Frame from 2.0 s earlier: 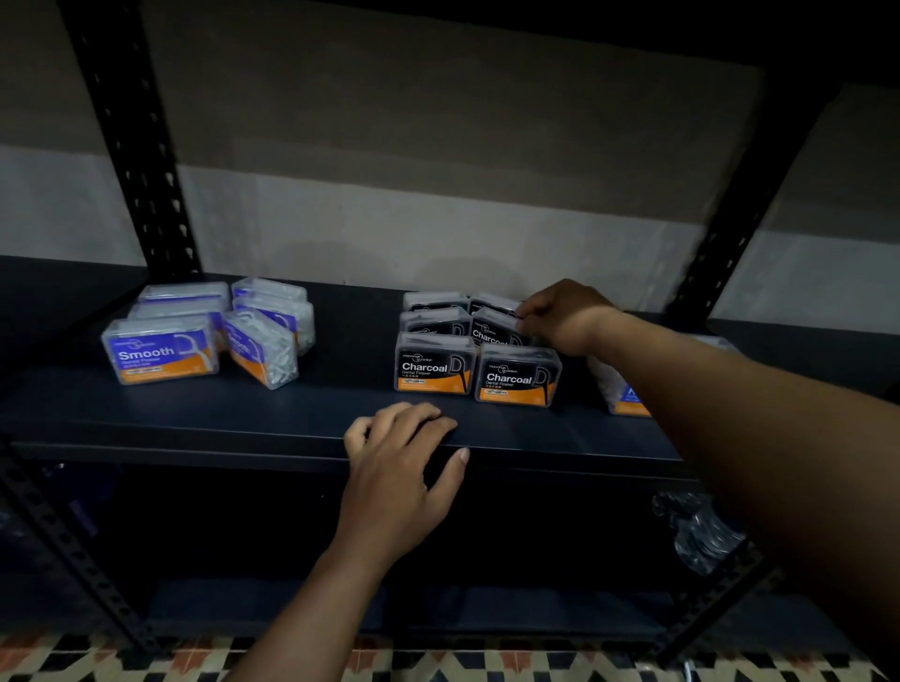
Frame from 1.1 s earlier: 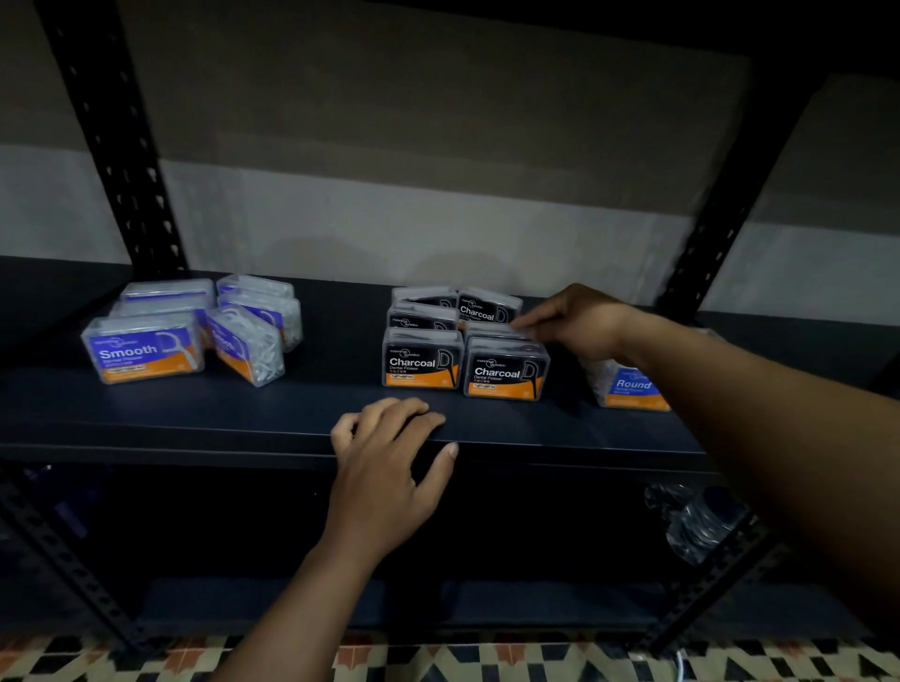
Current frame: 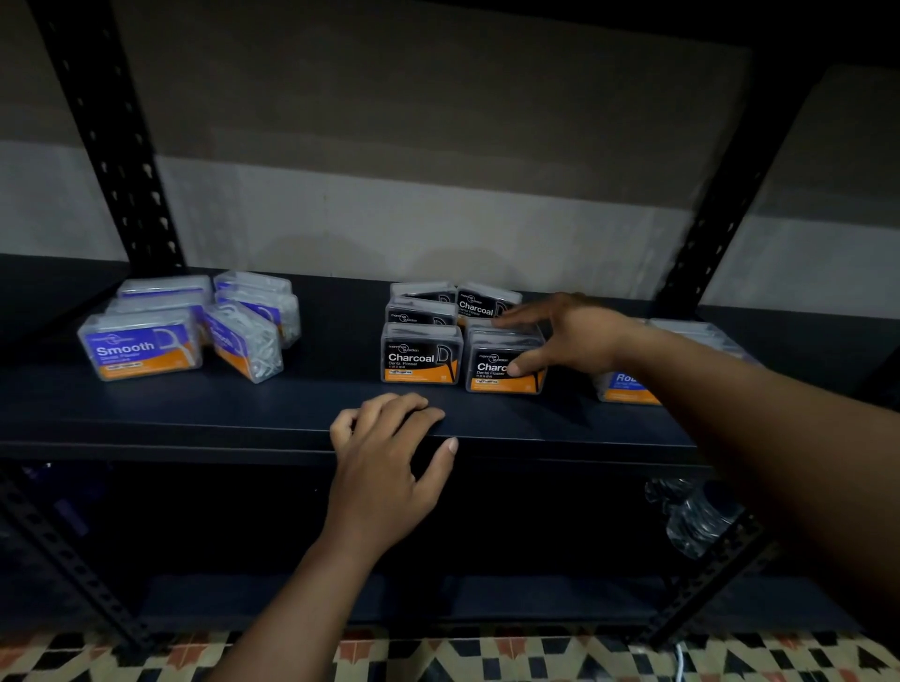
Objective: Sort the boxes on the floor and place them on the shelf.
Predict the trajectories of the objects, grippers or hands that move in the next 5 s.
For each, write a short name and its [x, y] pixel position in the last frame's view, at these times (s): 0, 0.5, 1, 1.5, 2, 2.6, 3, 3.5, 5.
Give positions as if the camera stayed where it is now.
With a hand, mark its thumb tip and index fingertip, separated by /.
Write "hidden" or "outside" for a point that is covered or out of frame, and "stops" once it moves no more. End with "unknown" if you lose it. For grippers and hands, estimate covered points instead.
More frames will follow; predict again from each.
right hand: [507, 370]/[489, 320] [509, 295]/[509, 301] [497, 294]/[494, 284] [508, 305]/[502, 299] [513, 310]/[502, 306] [514, 313]/[500, 309] [495, 308]/[491, 284] [500, 374]/[482, 300] [426, 347]/[415, 326]

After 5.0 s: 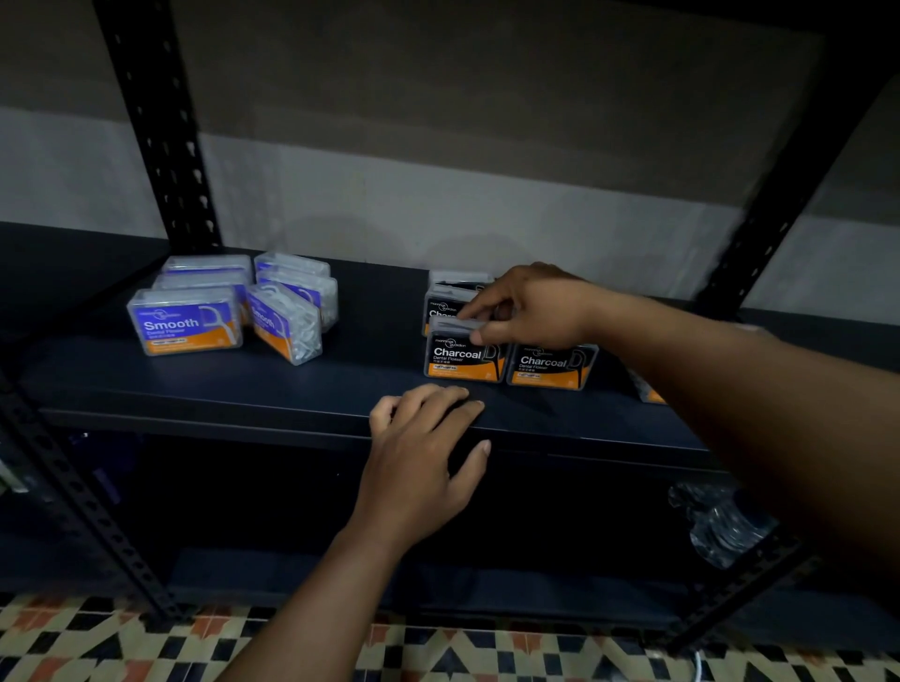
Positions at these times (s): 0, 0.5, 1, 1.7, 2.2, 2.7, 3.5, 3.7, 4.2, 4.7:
left hand: [484, 442]/[478, 408] [465, 432]/[453, 408] [453, 428]/[442, 404] stops
right hand: [470, 337]/[457, 315] [469, 293]/[460, 285] [479, 300]/[462, 283] [483, 308]/[469, 301] [481, 306]/[467, 302] [480, 265]/[469, 259] [481, 287]/[464, 280] [479, 289]/[463, 285] stops

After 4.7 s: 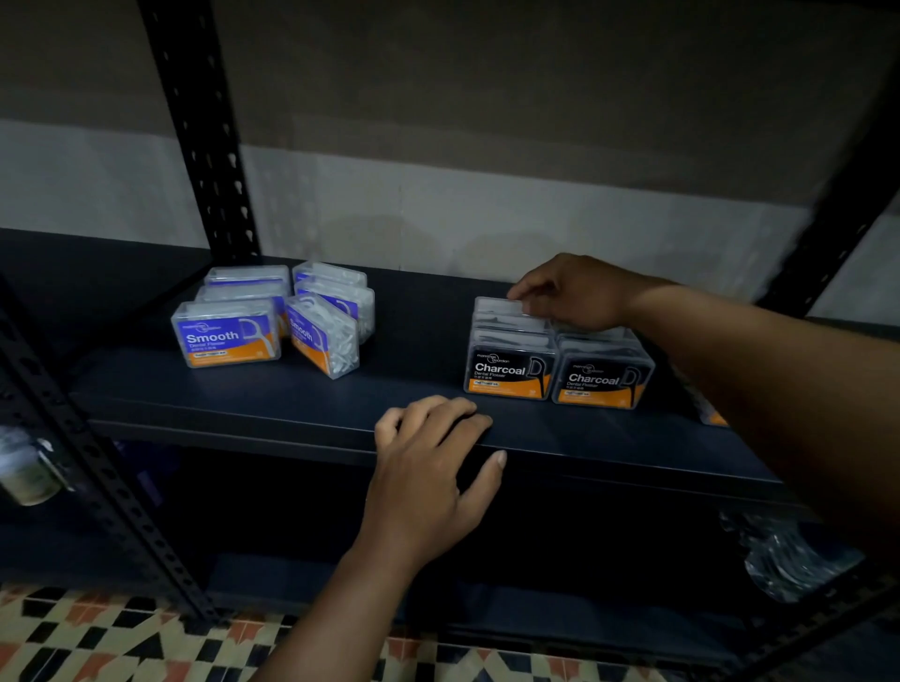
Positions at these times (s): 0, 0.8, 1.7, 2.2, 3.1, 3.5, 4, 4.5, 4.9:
purple Smooth floss box: [322, 336] [322, 336] [311, 336] [311, 338] [312, 348] stops
left hand: [499, 453]/[487, 424] [449, 442]/[440, 425] [320, 438]/[320, 409] [318, 440]/[320, 409] stops
right hand: [524, 303]/[508, 297] [474, 285]/[464, 287] [317, 326]/[320, 306] [326, 327]/[324, 309] [339, 335]/[329, 315] [336, 338]/[325, 319] [336, 340]/[325, 319] [353, 283]/[353, 271] [359, 291]/[355, 285]

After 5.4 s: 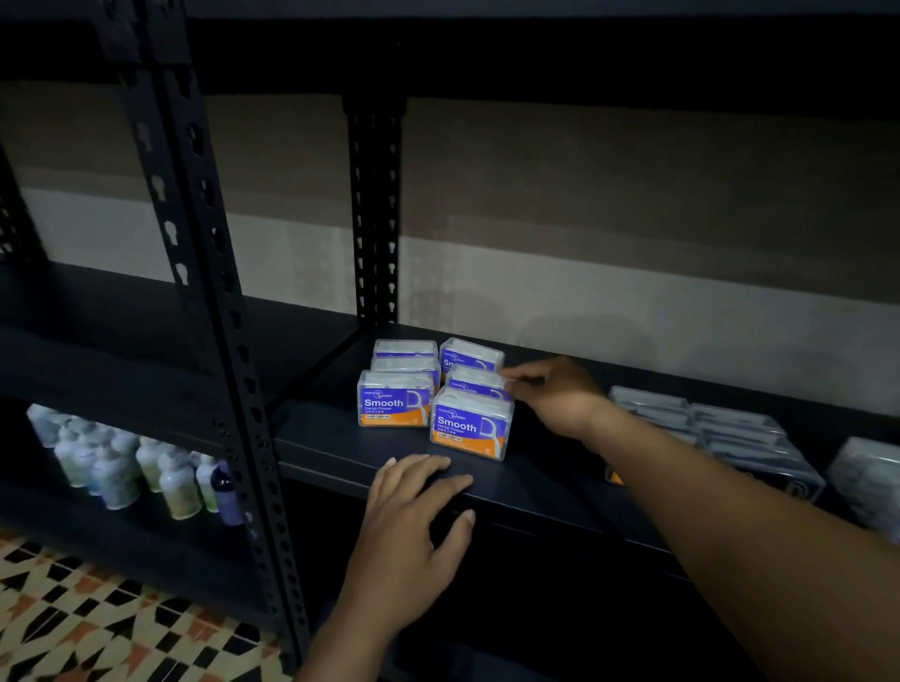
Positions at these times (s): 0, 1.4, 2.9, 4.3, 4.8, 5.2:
purple Smooth floss box: [472, 357] [472, 357] [468, 362] [488, 374] stops
right hand: [505, 383]/[499, 372] [467, 417]/[472, 377] [503, 351]/[496, 356] [505, 372]/[495, 365] [475, 363]/[482, 336] [477, 438]/[474, 337]

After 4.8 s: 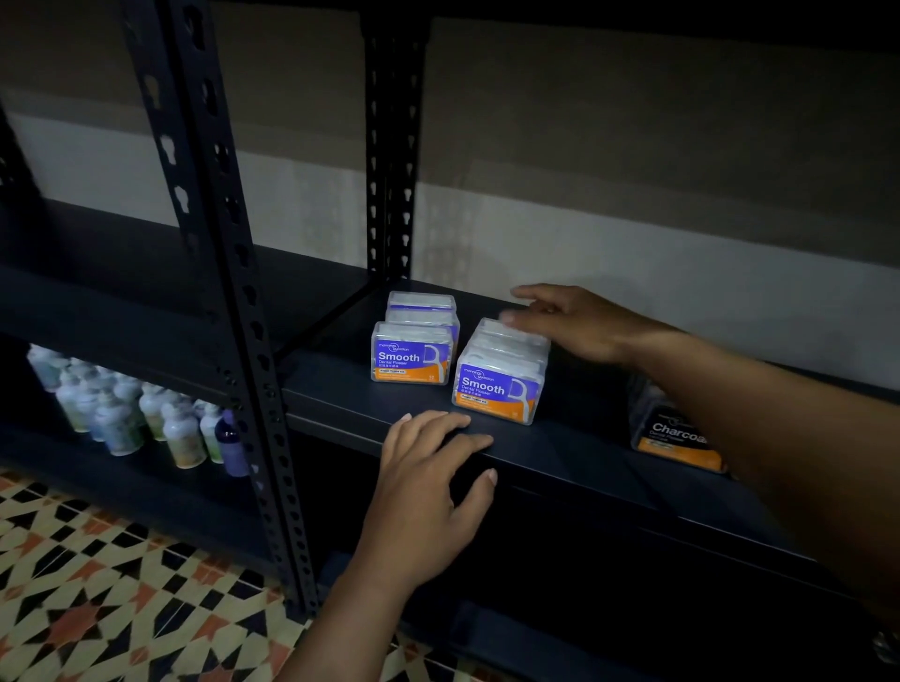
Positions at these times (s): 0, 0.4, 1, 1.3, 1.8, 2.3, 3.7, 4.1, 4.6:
purple Smooth floss box: [420, 318] [420, 318] [420, 318] [420, 318] [420, 318] [420, 318] [433, 325] stops
left hand: [492, 471]/[491, 440] [493, 470]/[492, 440] [492, 471]/[489, 440] [487, 471]/[484, 434] [432, 450]/[429, 422] stops
right hand: [501, 318]/[506, 291] [499, 397]/[497, 292] [508, 394]/[506, 308] [492, 365]/[497, 305] [422, 335]/[413, 314] [417, 339]/[416, 324] [446, 320]/[440, 321] [448, 321]/[436, 313] [455, 324]/[443, 320]

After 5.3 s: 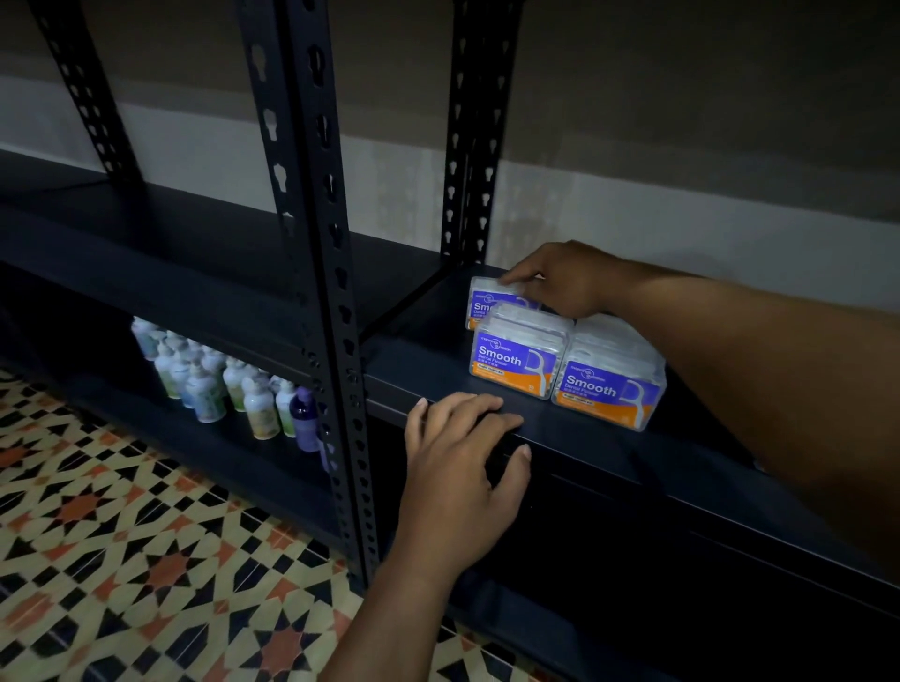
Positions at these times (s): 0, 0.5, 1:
purple Smooth floss box: [499, 298] [533, 301] [536, 304]
right hand: [521, 283]/[499, 278] [552, 293]/[531, 288] [558, 298]/[534, 294]

